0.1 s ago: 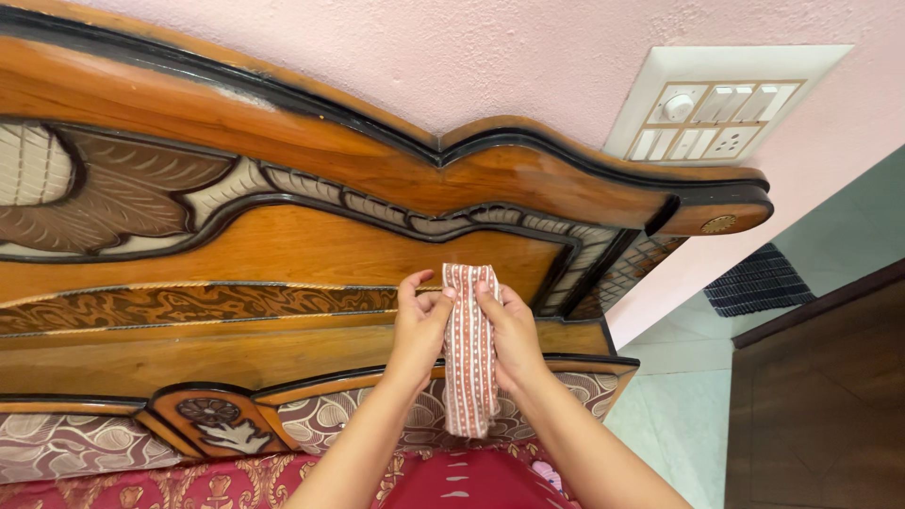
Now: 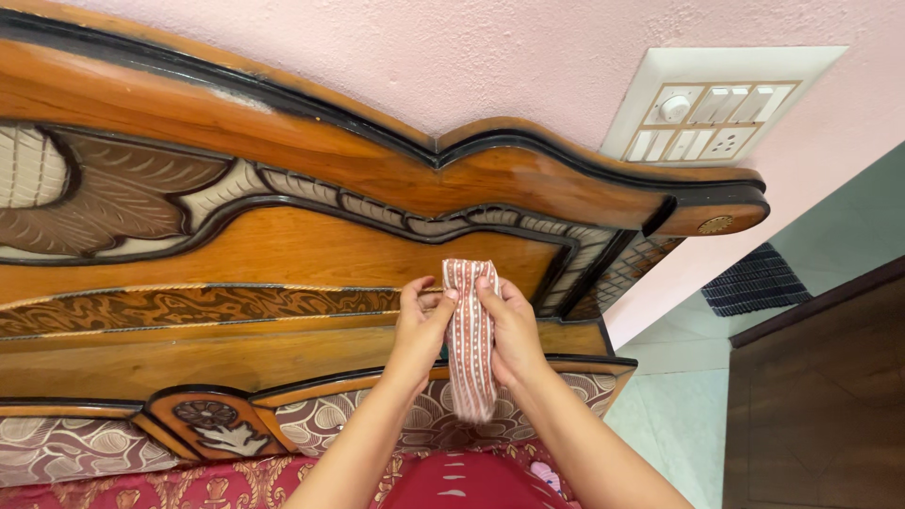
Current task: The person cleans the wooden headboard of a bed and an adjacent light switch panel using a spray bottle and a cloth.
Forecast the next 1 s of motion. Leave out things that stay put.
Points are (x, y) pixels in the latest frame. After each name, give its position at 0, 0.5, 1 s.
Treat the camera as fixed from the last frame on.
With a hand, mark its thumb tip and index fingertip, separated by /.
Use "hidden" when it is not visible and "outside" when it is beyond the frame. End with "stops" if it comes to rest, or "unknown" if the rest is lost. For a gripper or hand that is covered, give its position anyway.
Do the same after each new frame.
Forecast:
red and white striped cloth: (471, 338) (475, 336) (501, 345)
left hand: (451, 291)/(434, 276) (469, 308)/(448, 272) (502, 312)/(499, 293)
right hand: (484, 279)/(473, 277) (492, 281)/(470, 285) (520, 294)/(499, 283)

